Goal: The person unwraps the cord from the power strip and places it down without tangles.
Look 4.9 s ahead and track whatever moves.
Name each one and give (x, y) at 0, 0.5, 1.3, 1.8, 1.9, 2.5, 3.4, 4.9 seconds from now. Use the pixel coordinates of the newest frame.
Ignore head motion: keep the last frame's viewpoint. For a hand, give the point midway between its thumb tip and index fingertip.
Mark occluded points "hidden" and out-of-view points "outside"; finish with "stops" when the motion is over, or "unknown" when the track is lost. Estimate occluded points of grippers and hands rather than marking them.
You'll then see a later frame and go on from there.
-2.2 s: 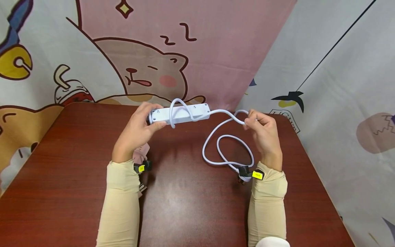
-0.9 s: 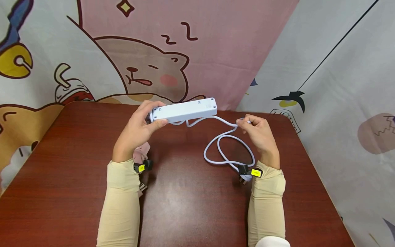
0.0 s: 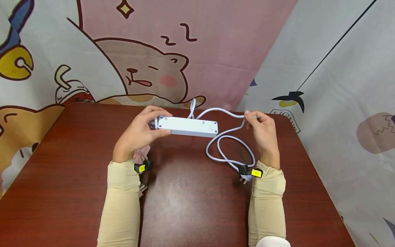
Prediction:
white power strip with cord: (187, 127) (186, 127) (183, 127) (181, 126) (181, 125) (178, 119) (173, 111) (170, 116)
left hand: (175, 125) (174, 125) (172, 124) (170, 123) (170, 122) (165, 115) (162, 113) (166, 121)
right hand: (250, 116) (254, 115) (262, 113) (269, 113) (271, 113) (276, 118) (281, 122) (258, 146)

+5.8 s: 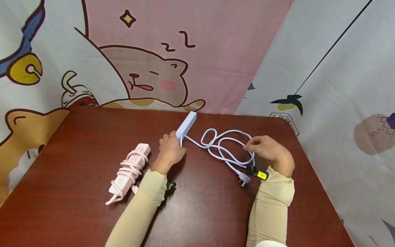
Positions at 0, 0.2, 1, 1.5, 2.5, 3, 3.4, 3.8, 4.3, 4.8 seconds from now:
white power strip with cord: (185, 128) (185, 128) (184, 128) (173, 128) stops
pink power strip with cord: (130, 171) (130, 171) (130, 171) (130, 171) (129, 169) (128, 167) (129, 159) (132, 144) (140, 127) (166, 120)
left hand: (184, 141) (185, 141) (185, 138) (153, 133) (118, 187) (121, 184) (119, 170) (121, 155) (126, 136) (149, 123)
right hand: (249, 149) (250, 146) (250, 141) (241, 126) (151, 147) (151, 149) (154, 146) (159, 135) (170, 123) (197, 122)

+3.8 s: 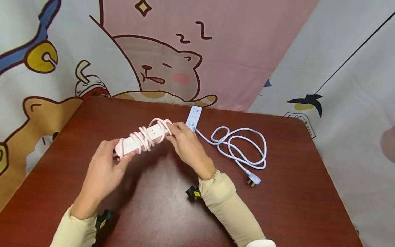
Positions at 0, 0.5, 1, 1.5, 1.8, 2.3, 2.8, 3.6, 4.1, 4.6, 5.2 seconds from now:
pink power strip with cord: (143, 139) (153, 121) (180, 116) (207, 116) (207, 116) (204, 118) (197, 110) (192, 107) (193, 107) (195, 111) (198, 114)
left hand: (132, 149) (137, 130) (162, 118) (189, 114) (190, 115) (187, 115) (182, 109) (176, 107) (177, 106) (180, 110) (182, 112)
right hand: (170, 130) (182, 119) (212, 120) (250, 110) (244, 109) (242, 114) (239, 114) (236, 120) (240, 119) (245, 116) (249, 111)

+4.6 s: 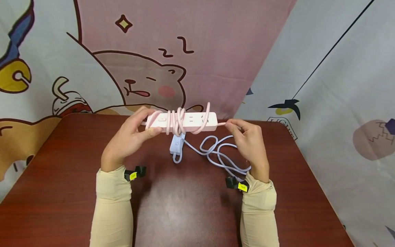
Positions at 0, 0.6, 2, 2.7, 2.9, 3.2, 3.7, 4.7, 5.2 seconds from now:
pink power strip with cord: (182, 121) (184, 124) (171, 111) (167, 107) (168, 108) (170, 110) (171, 113) (176, 117) (178, 122)
left hand: (166, 122) (168, 124) (156, 115) (151, 113) (152, 113) (154, 114) (156, 115) (160, 119) (164, 122)
right hand: (231, 124) (235, 120) (245, 119) (252, 126) (250, 129) (248, 136) (240, 143) (207, 125) (214, 122)

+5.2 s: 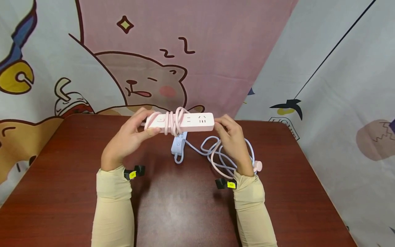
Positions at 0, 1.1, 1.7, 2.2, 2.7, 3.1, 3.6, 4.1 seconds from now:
pink power strip with cord: (180, 122) (183, 127) (180, 122) (177, 116) (173, 113) (176, 115) (185, 121) (191, 128)
left hand: (165, 122) (169, 125) (166, 123) (162, 118) (157, 115) (161, 117) (170, 121) (177, 127)
right hand: (216, 123) (226, 121) (223, 126) (222, 132) (221, 132) (223, 131) (228, 126) (237, 120)

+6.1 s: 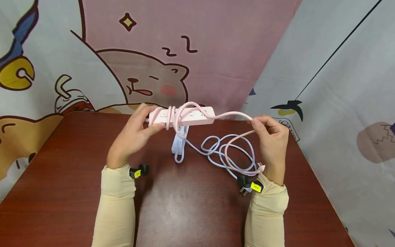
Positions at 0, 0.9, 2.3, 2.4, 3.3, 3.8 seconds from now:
pink power strip with cord: (182, 117) (193, 127) (177, 110) (176, 109) (183, 119) (184, 123)
left hand: (167, 118) (180, 127) (163, 112) (161, 111) (168, 118) (170, 120)
right hand: (257, 120) (220, 127) (207, 135) (208, 136) (224, 121) (232, 117)

